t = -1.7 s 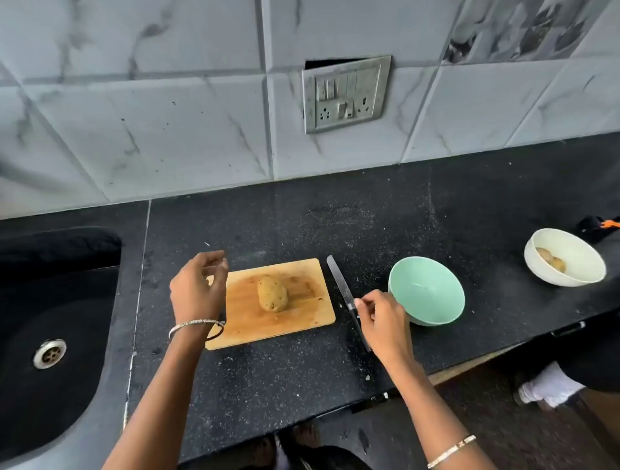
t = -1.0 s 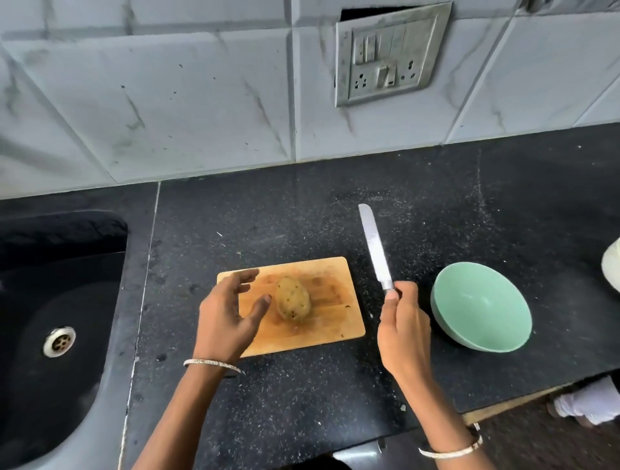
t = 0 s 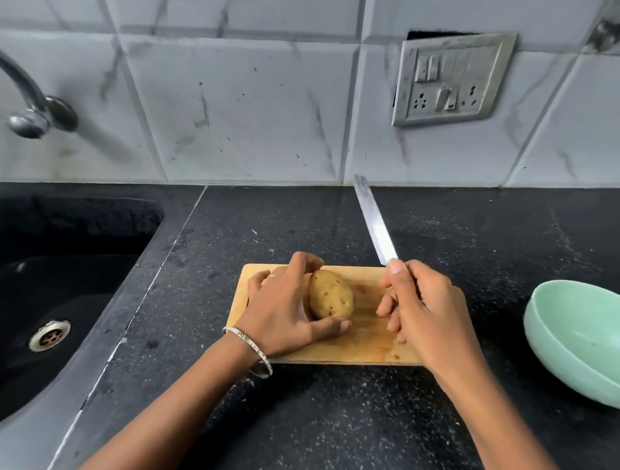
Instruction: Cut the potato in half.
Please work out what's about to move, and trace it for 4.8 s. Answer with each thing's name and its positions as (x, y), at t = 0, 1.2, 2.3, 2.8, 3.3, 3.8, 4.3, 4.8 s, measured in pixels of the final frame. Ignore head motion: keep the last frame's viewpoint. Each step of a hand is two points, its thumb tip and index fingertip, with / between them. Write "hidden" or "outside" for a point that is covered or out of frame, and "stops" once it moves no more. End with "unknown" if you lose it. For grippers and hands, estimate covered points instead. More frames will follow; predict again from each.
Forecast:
table knife with black handle: (387, 254) (385, 299) (437, 426) (401, 426) (375, 373) (385, 396) (383, 401) (380, 390)
potato (whole, then one half): (330, 296) (332, 297) (369, 372) (362, 371) (358, 372) (360, 365) stops
wooden cutting board: (325, 314) (313, 316) (356, 413) stops
left hand: (350, 323)/(323, 264) (323, 317)/(300, 255) (397, 424)/(354, 352) (391, 417)/(356, 347) (402, 432)/(356, 340) (387, 413)/(355, 340) (381, 407)/(353, 338) (384, 408)/(354, 336)
right hand: (397, 260)/(383, 288) (389, 310)/(397, 322) (445, 449)/(431, 404) (416, 453)/(401, 372) (397, 409)/(385, 338) (410, 435)/(398, 353) (402, 451)/(396, 361) (399, 436)/(394, 353)

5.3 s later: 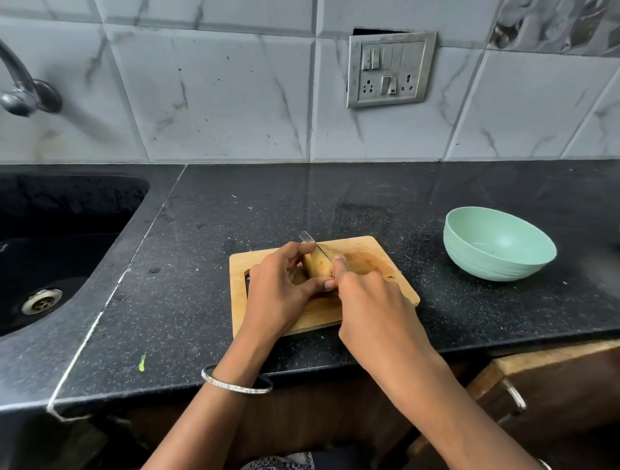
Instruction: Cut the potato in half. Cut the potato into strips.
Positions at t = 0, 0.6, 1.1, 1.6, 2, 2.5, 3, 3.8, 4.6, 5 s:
table knife with black handle: (328, 260) (339, 271) (340, 272) (349, 303) (342, 293) (351, 299) (349, 241) (361, 231) (341, 275) (331, 269)
potato (whole, then one half): (321, 263) (326, 264) (326, 264) (327, 266) (326, 265) (310, 267) (309, 267) (315, 274) stops
potato half: hidden hidden hidden hidden hidden (336, 262) (332, 263) (361, 256) (368, 263) (368, 263)
left hand: (337, 282)/(315, 247) (334, 286)/(315, 246) (335, 284)/(313, 244) (339, 283)/(313, 245) (334, 286)/(311, 250) (328, 287)/(300, 243) (345, 294)/(304, 251) (341, 297)/(312, 245) (338, 292)/(318, 256) (336, 293)/(318, 255)
right hand: (351, 289)/(340, 234) (351, 275)/(354, 276) (344, 277)/(349, 279) (353, 304)/(361, 308) (346, 294)/(351, 292) (361, 300)/(373, 319) (331, 240)/(343, 255) (353, 251)/(372, 244) (356, 292)/(341, 255) (348, 287)/(332, 251)

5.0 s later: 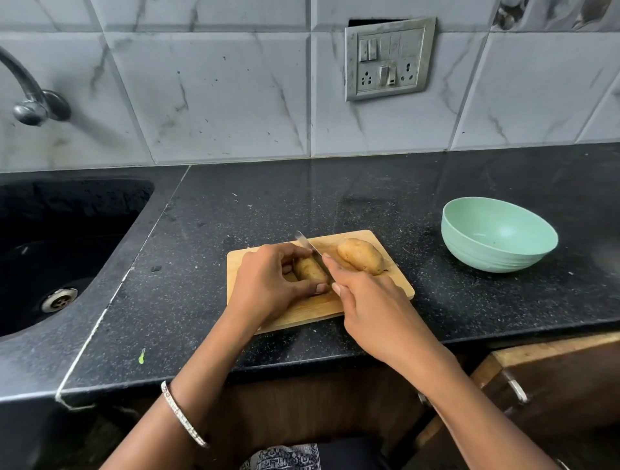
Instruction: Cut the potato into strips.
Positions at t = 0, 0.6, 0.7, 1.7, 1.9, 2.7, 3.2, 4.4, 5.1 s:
table knife with black handle: (323, 264) (329, 275) (328, 273) (334, 276) (329, 276) (306, 253) (309, 259) (334, 278) (298, 252)
left hand: (329, 287)/(312, 250) (327, 290)/(311, 250) (327, 290)/(317, 241) (328, 287)/(300, 252) (326, 287)/(301, 254) (321, 286)/(304, 256) (319, 287)/(304, 257) (323, 291)/(295, 257) (310, 283)/(301, 265)
right hand: (339, 281)/(324, 246) (346, 302)/(329, 264) (346, 303)/(330, 263) (348, 288)/(334, 251) (343, 288)/(328, 252) (330, 282)/(313, 240) (331, 295)/(315, 247) (349, 291)/(331, 252) (324, 288)/(306, 237)

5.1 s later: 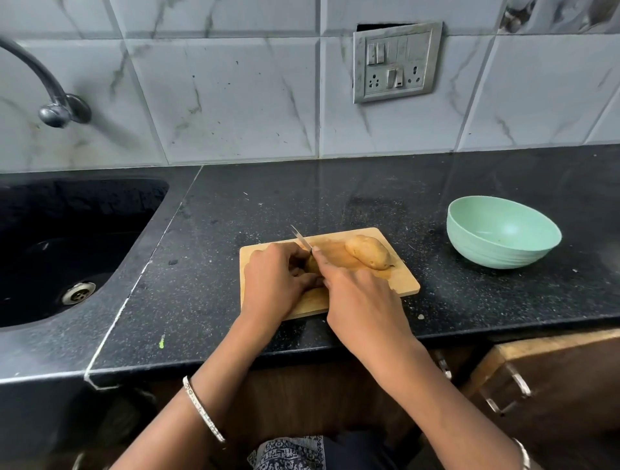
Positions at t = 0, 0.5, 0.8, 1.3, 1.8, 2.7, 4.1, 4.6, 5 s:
table knife with black handle: (308, 246) (308, 249) (319, 267) (328, 272) (317, 266) (305, 260) (366, 263) (354, 251) (349, 268)
left hand: (319, 277)/(310, 259) (318, 279)/(311, 262) (322, 280)/(308, 259) (327, 282)/(309, 261) (320, 278)/(310, 264) (310, 272)/(310, 263) (306, 271)/(337, 260) (327, 267)/(312, 249) (324, 267)/(318, 242)
right hand: (333, 281)/(316, 232) (331, 281)/(317, 237) (339, 302)/(325, 253) (343, 289)/(331, 247) (334, 288)/(323, 245) (336, 295)/(317, 246) (372, 273)/(371, 244) (360, 254)/(360, 252) (361, 275)/(350, 248)

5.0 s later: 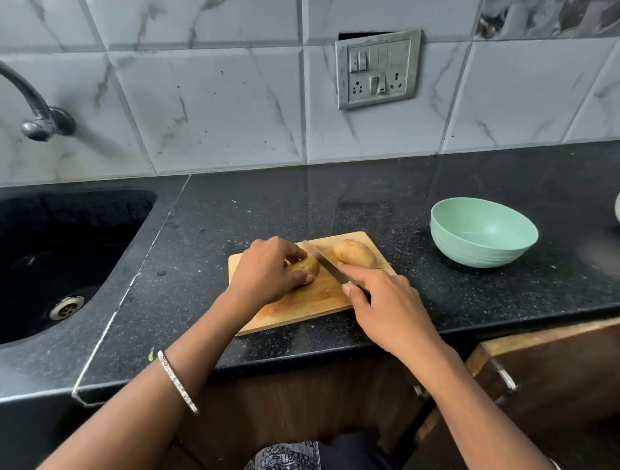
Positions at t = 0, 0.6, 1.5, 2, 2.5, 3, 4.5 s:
table knife with black handle: (336, 273) (333, 269) (324, 271) (323, 272) (335, 281) (339, 277) (325, 278)
left hand: (312, 272)/(306, 248) (313, 269)/(310, 251) (314, 270)/(311, 251) (313, 274)/(326, 258) (315, 272)/(327, 256) (316, 271)/(300, 242) (312, 273)/(301, 257)
right hand: (347, 280)/(337, 254) (346, 277)/(334, 249) (340, 287)/(326, 250) (336, 291)/(326, 257) (348, 301)/(332, 266) (352, 282)/(337, 254) (335, 289)/(324, 258)

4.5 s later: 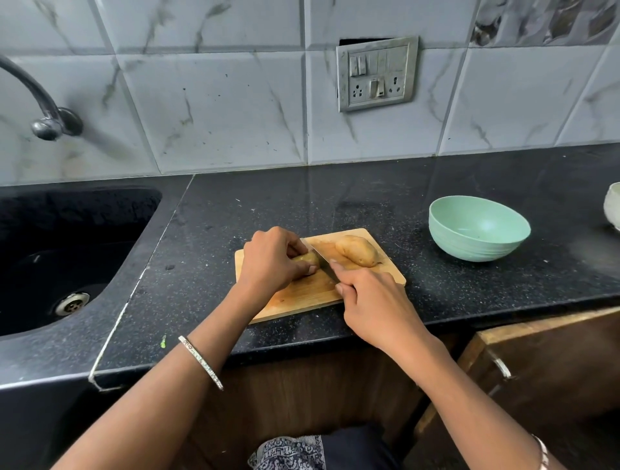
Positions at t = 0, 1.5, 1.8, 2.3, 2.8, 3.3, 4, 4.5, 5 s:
table knife with black handle: (329, 270) (342, 279) (387, 271) (337, 267) (330, 268) (324, 266) (324, 269) (333, 272) (321, 266)
left hand: (316, 266)/(306, 251) (315, 267)/(327, 256) (318, 271)/(327, 252) (314, 266)/(300, 248) stops
right hand: (339, 280)/(328, 251) (355, 287)/(338, 262) (396, 274)/(377, 253) (346, 272)/(335, 247) (341, 275)/(329, 248) (332, 282)/(323, 253) (331, 284)/(325, 255) (347, 280)/(334, 252) (334, 277)/(323, 249)

